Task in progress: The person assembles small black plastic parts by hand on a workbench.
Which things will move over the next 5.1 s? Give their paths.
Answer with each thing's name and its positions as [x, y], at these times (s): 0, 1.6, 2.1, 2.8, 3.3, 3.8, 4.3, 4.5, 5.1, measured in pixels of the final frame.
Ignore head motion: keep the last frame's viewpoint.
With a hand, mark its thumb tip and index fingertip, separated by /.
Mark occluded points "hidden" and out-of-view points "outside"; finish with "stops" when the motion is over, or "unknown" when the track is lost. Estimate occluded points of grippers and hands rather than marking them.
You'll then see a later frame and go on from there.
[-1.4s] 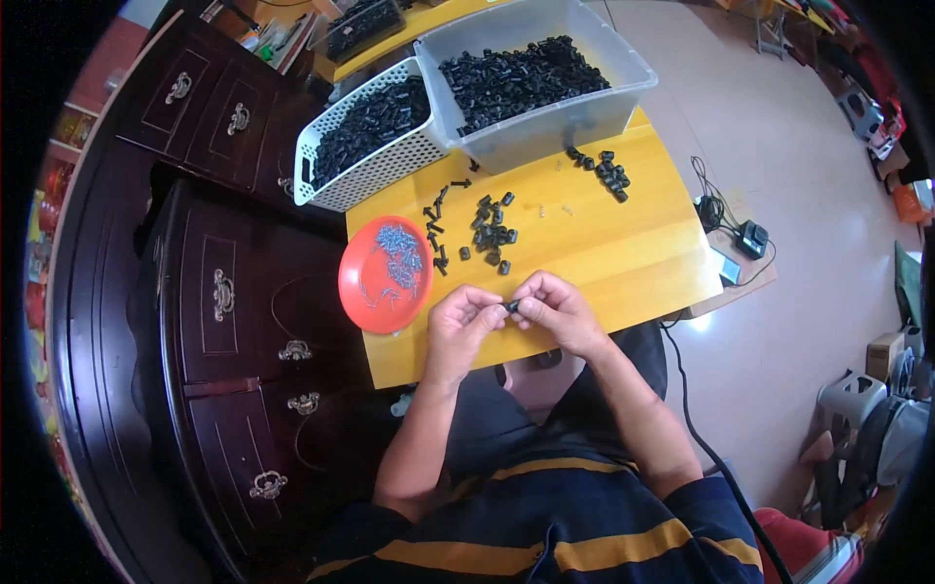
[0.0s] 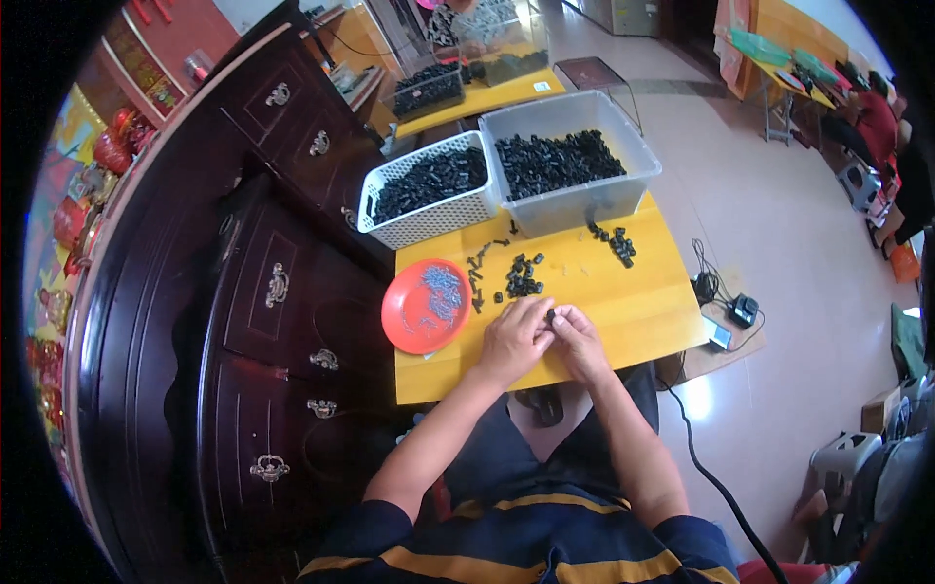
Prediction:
red plastic bowl of springs: [425, 307] [425, 307] [437, 295] [430, 282] stops
black plastic shell: [498, 296] [498, 296] [498, 296] [498, 296] [507, 309] [517, 323] [543, 331] [542, 331] [555, 318]
left hand: [550, 332]/[549, 301] [388, 275]/[381, 262] [399, 310]/[395, 299] [493, 316]/[490, 298] [500, 318]/[497, 311] [513, 329]/[516, 306] [536, 299]/[540, 283] [554, 277]/[552, 261] [544, 273]/[544, 271]
right hand: [556, 316]/[550, 316] [575, 307]/[558, 317] [578, 308]/[561, 316] [576, 308]/[559, 314] [567, 310]/[553, 317] [554, 316]/[546, 317] [548, 325]/[546, 328] [545, 325]/[544, 328] [563, 312]/[555, 314]

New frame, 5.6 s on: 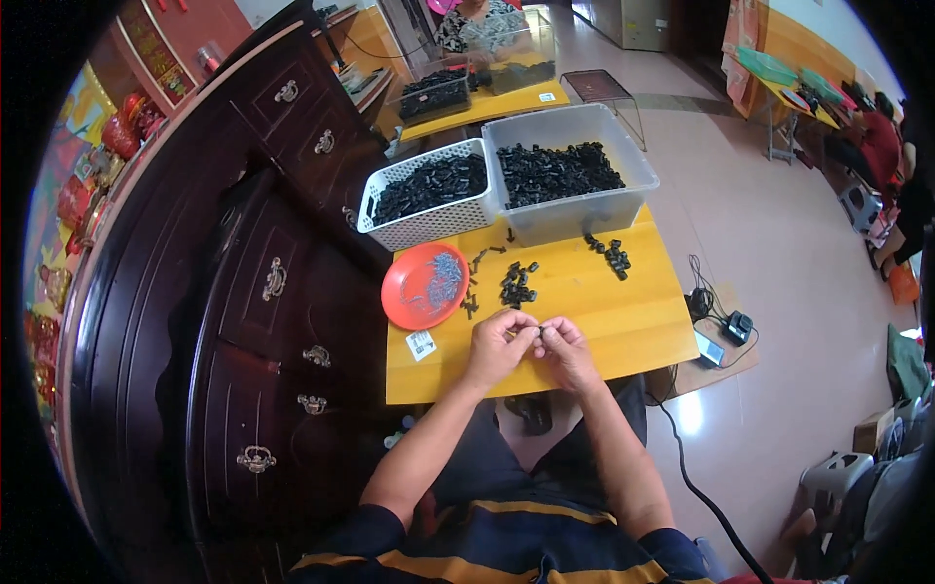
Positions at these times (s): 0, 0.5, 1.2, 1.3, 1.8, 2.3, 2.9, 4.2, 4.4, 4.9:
black plastic shell: [542, 331] [542, 329] [533, 329] [523, 333] [515, 344] [511, 349] [507, 352] stops
left hand: [536, 331]/[537, 328] [504, 319]/[503, 305] [491, 340]/[491, 336] [485, 339]/[485, 333] [494, 348]/[495, 341] [502, 354]/[506, 347] [498, 354]/[501, 347] [497, 351]/[500, 349] [499, 353]/[500, 363] [497, 360]/[489, 365]
right hand: [546, 329]/[542, 329] [549, 327]/[544, 327] [543, 325]/[539, 324] [532, 328]/[529, 328] [521, 342]/[519, 340] [520, 344]/[519, 345] [514, 349]/[515, 350] [514, 349]/[515, 349] [513, 350]/[514, 350] [506, 355]/[511, 357]

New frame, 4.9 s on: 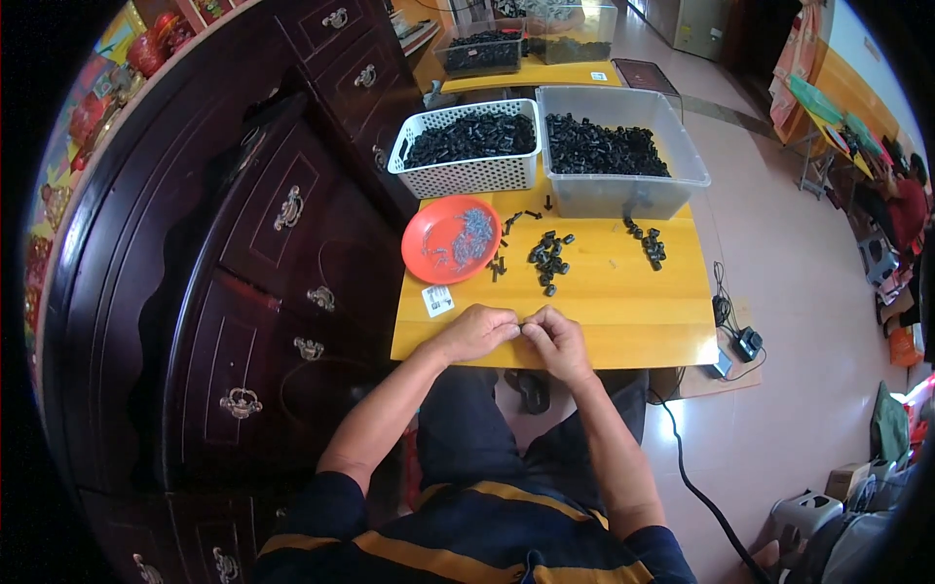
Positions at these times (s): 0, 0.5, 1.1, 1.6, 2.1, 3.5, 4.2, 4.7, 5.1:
black plastic shell: [522, 324] [532, 315] [541, 306] [524, 315] [455, 163] hidden hidden hidden hidden
left hand: [518, 330]/[507, 334] [527, 317]/[520, 317] [543, 317]/[546, 290] [528, 326]/[520, 311] [458, 175]/[450, 170] [530, 284]/[536, 275] [578, 300]/[585, 285] [606, 265]/[610, 256] [600, 272]/[598, 266]
right hand: [526, 327]/[531, 329] [535, 318]/[534, 315] [549, 306]/[545, 306] [545, 314]/[541, 309] [545, 315]/[539, 314] [544, 308]/[538, 307] [591, 296]/[583, 300] [598, 321]/[604, 308] [605, 319]/[610, 305]

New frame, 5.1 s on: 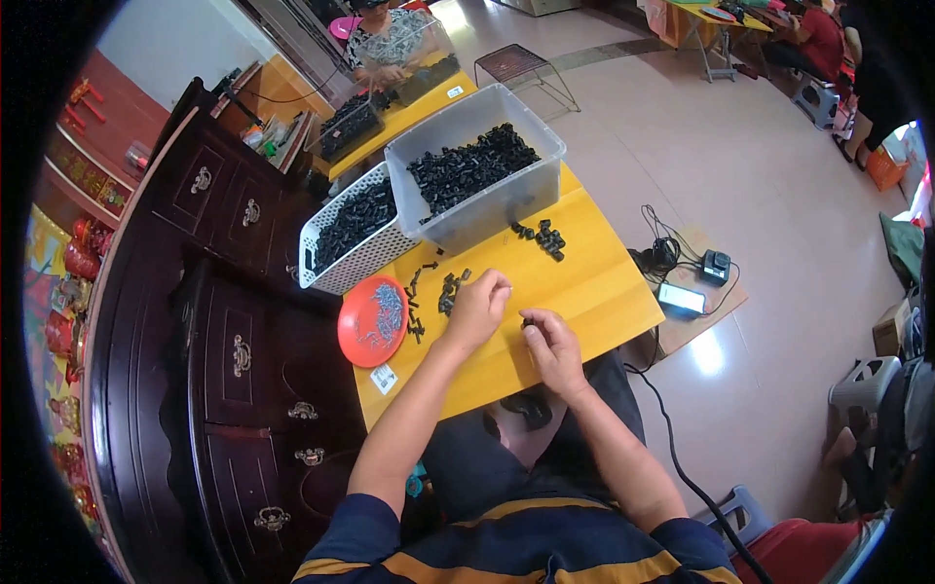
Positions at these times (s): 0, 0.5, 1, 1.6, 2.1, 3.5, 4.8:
black plastic shell: [526, 323] [521, 326] [530, 342] [536, 346] [539, 329] [483, 360] [483, 363]
left hand: [506, 290]/[504, 284] [512, 328]/[514, 323] [507, 344]/[505, 338] [459, 322]/[452, 309] [464, 324]/[458, 313] [469, 363]/[470, 356] [476, 365]/[477, 360]
right hand: [528, 332]/[527, 317] [524, 334]/[521, 323] [533, 346]/[528, 338] [537, 352]/[535, 347] [540, 336]/[539, 328] [488, 364]/[485, 357] [488, 365]/[486, 363]

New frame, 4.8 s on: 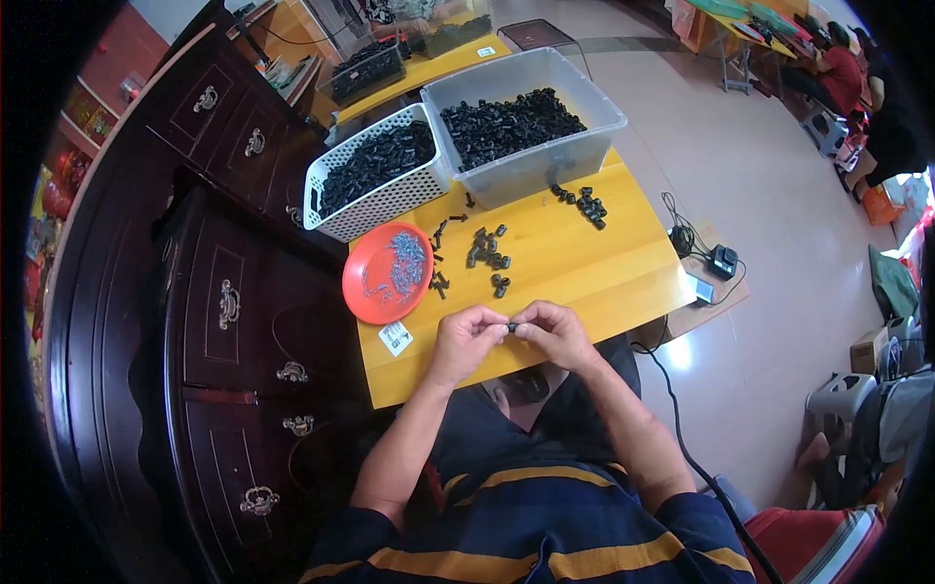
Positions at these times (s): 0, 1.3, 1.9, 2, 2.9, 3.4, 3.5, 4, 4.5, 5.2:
black plastic shell: [513, 327] [524, 326] [492, 320] [490, 320] [353, 245] hidden hidden hidden hidden hidden
black plastic shell: hidden hidden hidden hidden hidden [503, 267] [503, 267] [503, 267] [503, 268] [545, 270]
left hand: [505, 329]/[507, 323] [517, 333]/[520, 306] [499, 333]/[495, 310] [497, 334]/[493, 311] [363, 254]/[355, 237] [335, 187]/[337, 168] [349, 184]/[358, 168] [367, 179]/[369, 164] [470, 299]/[473, 288] [528, 222]/[521, 211]
right hand: [518, 330]/[515, 327] [530, 329]/[526, 325] [533, 376]/[516, 379] [529, 384]/[514, 388] [538, 356]/[531, 349] [537, 380]/[524, 381] [535, 411]/[529, 412] [530, 294]/[528, 290] [512, 271]/[507, 261] [549, 273]/[550, 272]

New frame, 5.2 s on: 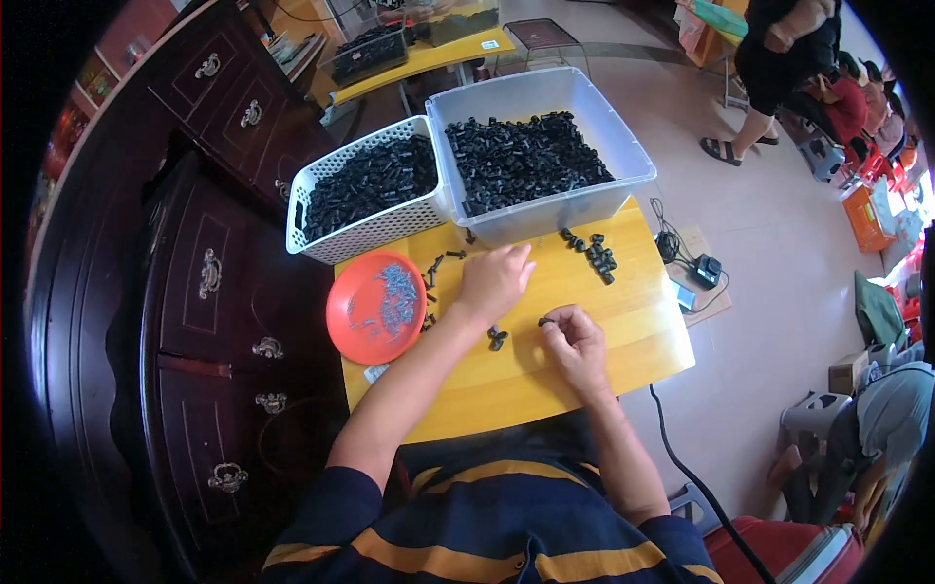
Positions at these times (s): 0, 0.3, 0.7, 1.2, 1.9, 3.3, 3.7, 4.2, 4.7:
black plastic shell: [545, 321] [547, 318] [554, 314] [547, 321] [533, 332] [552, 321] [542, 324] [538, 330] [531, 337]
black plastic plunger: hidden hidden hidden hidden hidden hidden [505, 315] [525, 330] [525, 336]
left hand: [532, 267]/[525, 254] [546, 250]/[538, 248] [531, 266]/[526, 267] [526, 314]/[527, 309] [527, 331]/[530, 326] [475, 324]/[476, 317] [501, 320]/[505, 313] [517, 336]/[521, 327] [522, 339]/[523, 335]
right hand: [548, 324]/[550, 323] [549, 319]/[548, 316] [550, 321]/[549, 311] [543, 328]/[543, 314] [531, 338]/[527, 326] [551, 327]/[548, 315] [544, 329]/[539, 319] [542, 334]/[538, 329] [535, 342]/[530, 337]

